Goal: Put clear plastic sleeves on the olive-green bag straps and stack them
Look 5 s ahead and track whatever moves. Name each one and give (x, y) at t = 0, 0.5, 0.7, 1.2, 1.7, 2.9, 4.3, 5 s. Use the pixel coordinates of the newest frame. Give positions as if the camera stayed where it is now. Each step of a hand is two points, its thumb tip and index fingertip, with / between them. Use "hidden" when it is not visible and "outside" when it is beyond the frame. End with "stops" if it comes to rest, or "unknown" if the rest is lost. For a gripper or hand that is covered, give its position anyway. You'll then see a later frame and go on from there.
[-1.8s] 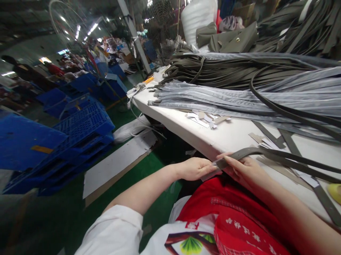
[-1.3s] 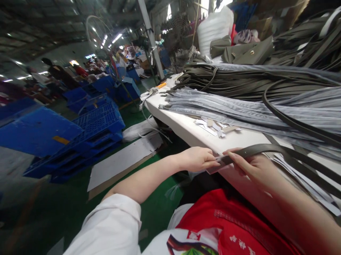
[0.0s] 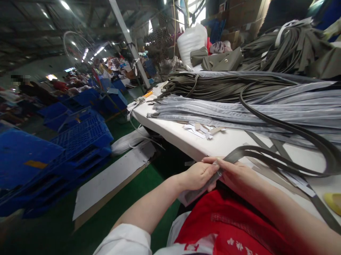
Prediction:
olive-green bag strap: (250, 150) (260, 133) (263, 140) (259, 149) (255, 150) (245, 156) (247, 156) (244, 135)
clear plastic sleeve: (194, 193) (192, 196) (194, 191) (192, 192) (189, 195) (199, 183) (208, 186) (214, 164)
left hand: (218, 164)/(220, 187) (215, 165)/(222, 183) (213, 170)/(214, 188) (211, 171)/(215, 188) (210, 171)/(213, 193) (206, 173)/(204, 189) (215, 173)/(218, 189) (217, 151)/(217, 168)
right hand: (217, 159)/(207, 162) (222, 146)/(215, 156) (243, 134)/(240, 148) (264, 126)/(248, 137) (261, 138)/(249, 140) (261, 144)/(256, 153) (261, 128)/(246, 136) (260, 104)/(239, 112)

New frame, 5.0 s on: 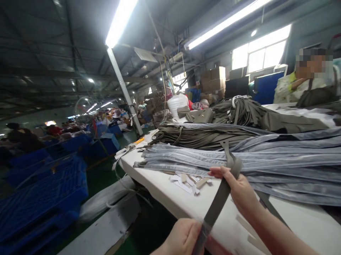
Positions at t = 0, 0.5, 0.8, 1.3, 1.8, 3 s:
olive-green bag strap: (221, 195) (226, 192) (227, 181) (228, 188) (218, 183) (242, 145)
clear plastic sleeve: (200, 241) (209, 232) (206, 234) (203, 238) (198, 213) (221, 173)
left hand: (199, 219)/(207, 245) (213, 202)/(220, 221) (215, 195)/(222, 217) (214, 199)/(222, 218) (218, 172)/(219, 199) (245, 125)/(248, 148)
right hand: (223, 165)/(212, 169) (226, 168)/(212, 172) (219, 179)/(204, 183) (234, 164)/(217, 167) (221, 163)/(203, 168) (271, 93)/(244, 104)

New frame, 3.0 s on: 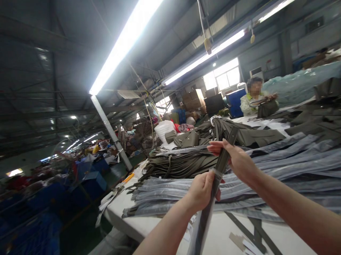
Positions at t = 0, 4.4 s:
olive-green bag strap: (214, 188) (178, 183)
clear plastic sleeve: (202, 223) (178, 183)
right hand: (222, 142)/(209, 147) (180, 182)/(184, 181)

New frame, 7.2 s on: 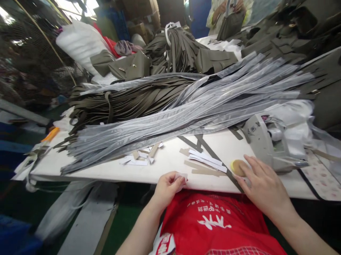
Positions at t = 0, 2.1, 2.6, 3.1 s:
clear plastic sleeve: (181, 178) (198, 188) (200, 182) (201, 177)
clear plastic sleeve: (322, 145) (322, 145) outside outside
right hand: (238, 174)/(239, 163) (192, 201)/(205, 192) (336, 132)/outside outside

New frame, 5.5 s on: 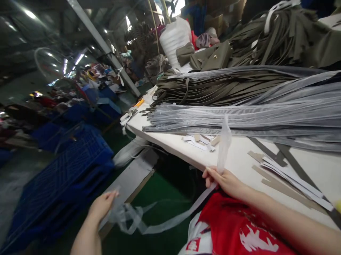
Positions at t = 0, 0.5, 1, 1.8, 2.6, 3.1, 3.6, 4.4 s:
clear plastic sleeve: (186, 214) (201, 167) (214, 167) (233, 175) hidden hidden hidden (185, 192)
olive-green bag strap: hidden hidden hidden hidden hidden (216, 94) (233, 88) (254, 200)
left hand: (124, 186)/(119, 196) (207, 166)/(213, 172) (216, 181)/(221, 186) (237, 183)/(237, 195) unknown
right hand: (207, 167)/(204, 180) (207, 188)/(207, 183) (216, 164)/(217, 167) (225, 170)/(226, 173) (216, 96)/(215, 98) (215, 90)/(213, 93) (247, 76)/(238, 73) outside

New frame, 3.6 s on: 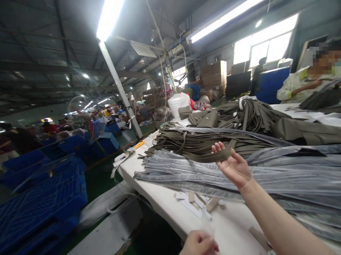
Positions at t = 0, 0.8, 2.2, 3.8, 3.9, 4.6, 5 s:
olive-green bag strap: (221, 155) outside outside outside outside outside outside

